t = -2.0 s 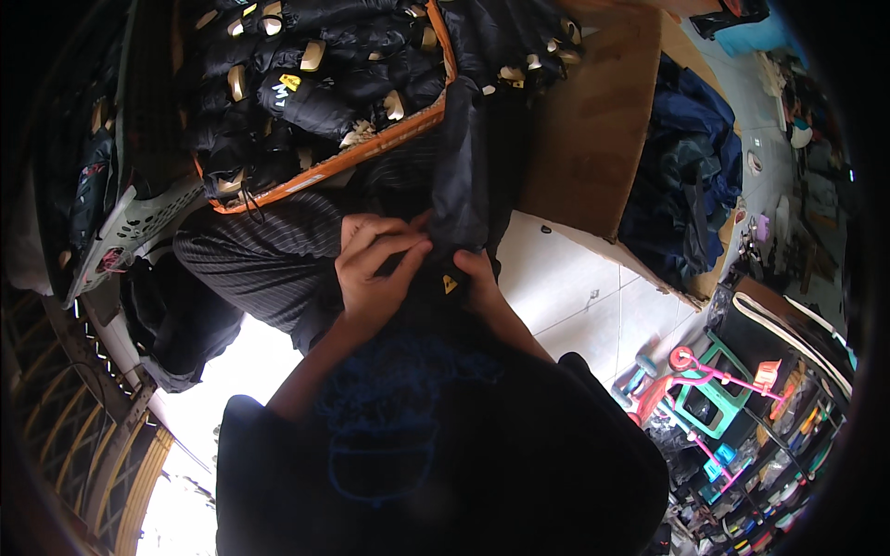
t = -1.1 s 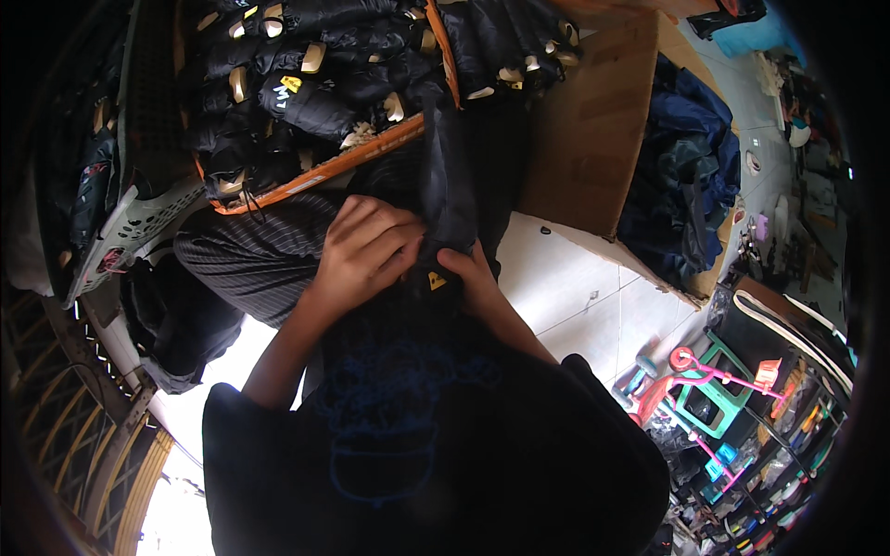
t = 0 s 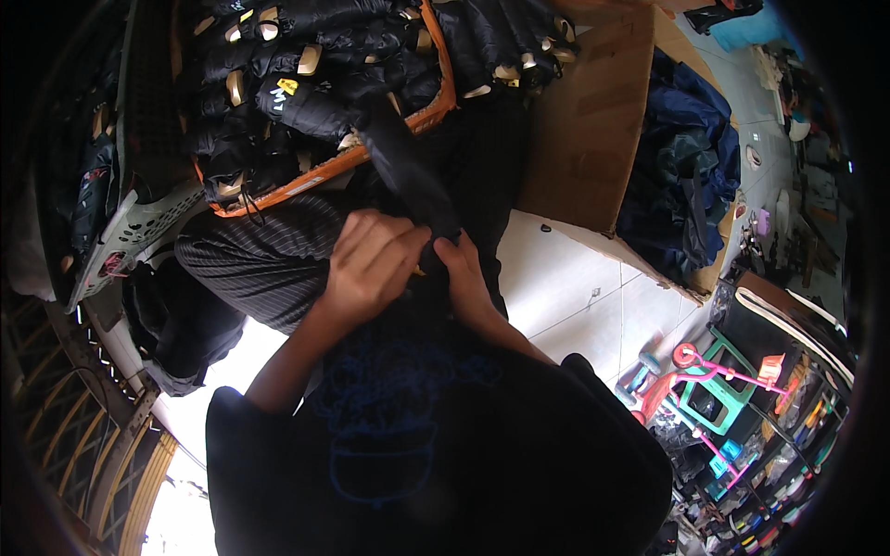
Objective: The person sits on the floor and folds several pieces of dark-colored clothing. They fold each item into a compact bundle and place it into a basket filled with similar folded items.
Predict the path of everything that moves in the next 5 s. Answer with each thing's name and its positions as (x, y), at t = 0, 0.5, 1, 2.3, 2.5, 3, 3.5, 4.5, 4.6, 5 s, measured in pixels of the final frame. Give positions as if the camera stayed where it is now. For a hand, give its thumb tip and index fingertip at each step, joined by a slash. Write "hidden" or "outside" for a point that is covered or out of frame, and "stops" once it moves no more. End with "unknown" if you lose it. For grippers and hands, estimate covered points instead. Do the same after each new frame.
black fabric bundle in sleeve with yellow logo: (416, 192) (408, 189) (422, 186) (420, 195) (415, 198) (408, 204) (371, 211) (363, 213) (369, 213) (381, 220)
left hand: (416, 241)/(422, 231) (419, 245)/(424, 227) (418, 249)/(424, 246) (385, 253)/(393, 239) (387, 229)/(394, 205) (430, 239)/(439, 221) (406, 243)/(398, 179) (396, 231)/(382, 182) (405, 236)/(391, 185) (423, 256)/(417, 220)
right hand: (433, 243)/(424, 216) (417, 247)/(431, 221) (427, 249)/(440, 231) (426, 244)/(429, 229) (418, 259)/(420, 231) (398, 307)/(446, 227) (392, 303)/(412, 242) (405, 261)/(396, 238) (406, 269)/(398, 245) (401, 274)/(407, 239)

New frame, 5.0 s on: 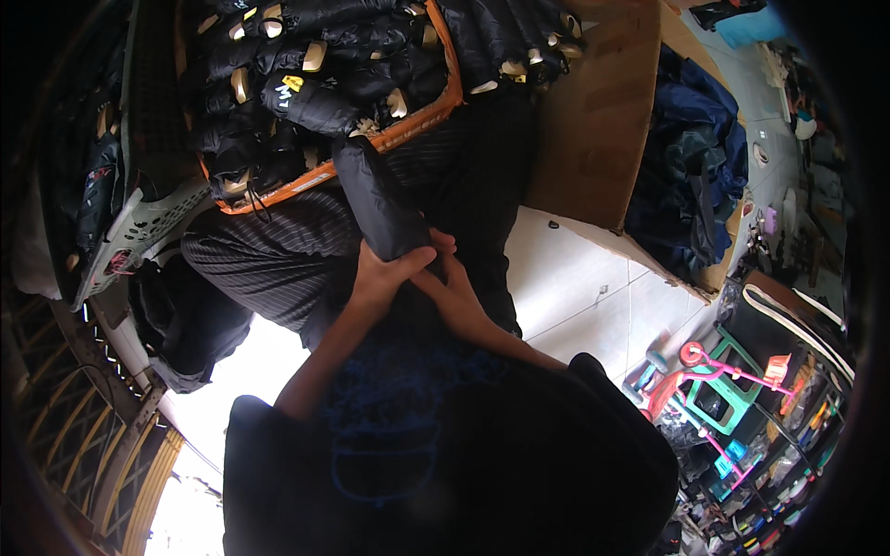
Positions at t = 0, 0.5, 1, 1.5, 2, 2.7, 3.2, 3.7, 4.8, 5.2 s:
black fabric bundle in sleeve with yellow logo: (388, 215) (389, 202) (390, 185) (398, 194) (398, 196) (400, 199) (381, 210) (367, 207) (386, 211) (390, 220)
left hand: (430, 252)/(424, 216) (392, 230)/(377, 192) (398, 248)/(402, 233) (410, 264)/(411, 263) (402, 257)/(404, 246) (390, 248)/(385, 233) (423, 240)/(417, 225) (383, 229)/(406, 211) (417, 244)/(426, 230) (426, 266)/(431, 232)
right hand: (408, 270)/(414, 235) (413, 263)/(413, 233) (398, 251)/(423, 204) (420, 254)/(429, 227) (421, 255)/(433, 220) (424, 249)/(437, 220) (402, 261)/(422, 227) (409, 260)/(393, 234) (404, 279)/(407, 236) (408, 283)/(414, 237)

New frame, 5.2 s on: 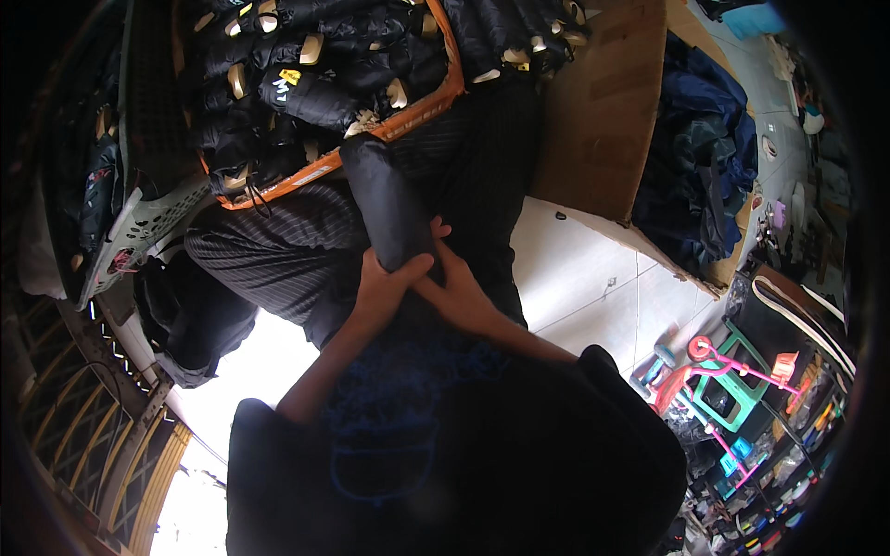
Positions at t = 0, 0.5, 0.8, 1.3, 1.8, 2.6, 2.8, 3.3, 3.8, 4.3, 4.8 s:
black fabric bundle in sleeve with yellow logo: (392, 213) (387, 214) (388, 204) (376, 188) (393, 197) (402, 204) (404, 203) (410, 201) (409, 207) (395, 211) (378, 213)
left hand: (428, 259)/(433, 224) (411, 263)/(424, 225) (414, 231)/(418, 205) (406, 228)/(360, 183) (382, 243)/(382, 225) (380, 243)/(380, 237) (383, 245)/(383, 234) (380, 250)/(384, 238) (382, 259)/(382, 253) (373, 265)/(372, 249) (380, 266)/(375, 228)
right hand: (411, 276)/(417, 229) (413, 285)/(416, 231) (402, 271)/(414, 219) (394, 254)/(412, 212) (399, 247)/(409, 212) (400, 260)/(420, 224) (400, 258)/(421, 222) (407, 256)/(419, 215) (397, 260)/(421, 225) (407, 264)/(410, 214) (407, 265)/(411, 221)

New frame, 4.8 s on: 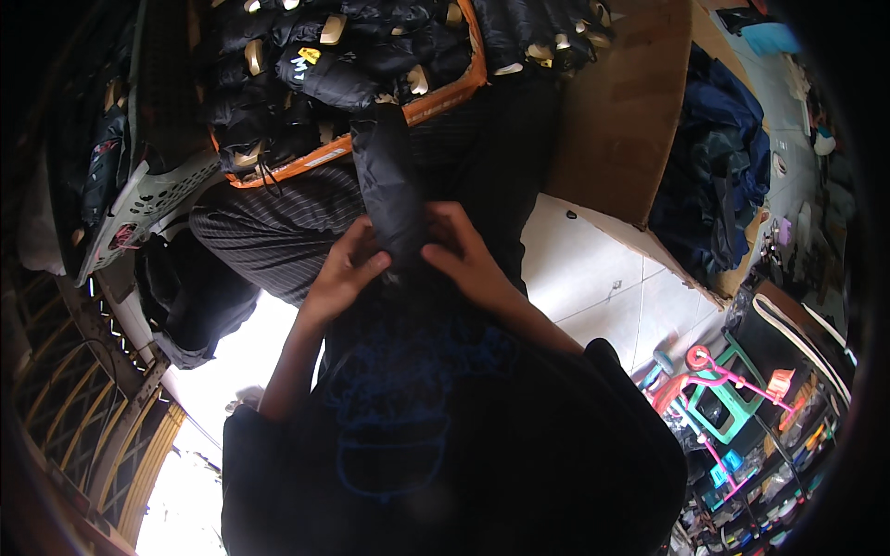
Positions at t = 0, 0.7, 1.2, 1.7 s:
black fabric bundle in sleeve with yellow logo: (392, 199) (392, 197) (401, 198) (426, 193)
left hand: (392, 253)/(388, 214) (416, 262)/(391, 217) (412, 256)/(399, 220) (408, 264)/(380, 212)
right hand: (419, 254)/(426, 209) (424, 242)/(425, 234) (425, 251)/(425, 244) (402, 223)/(405, 198)

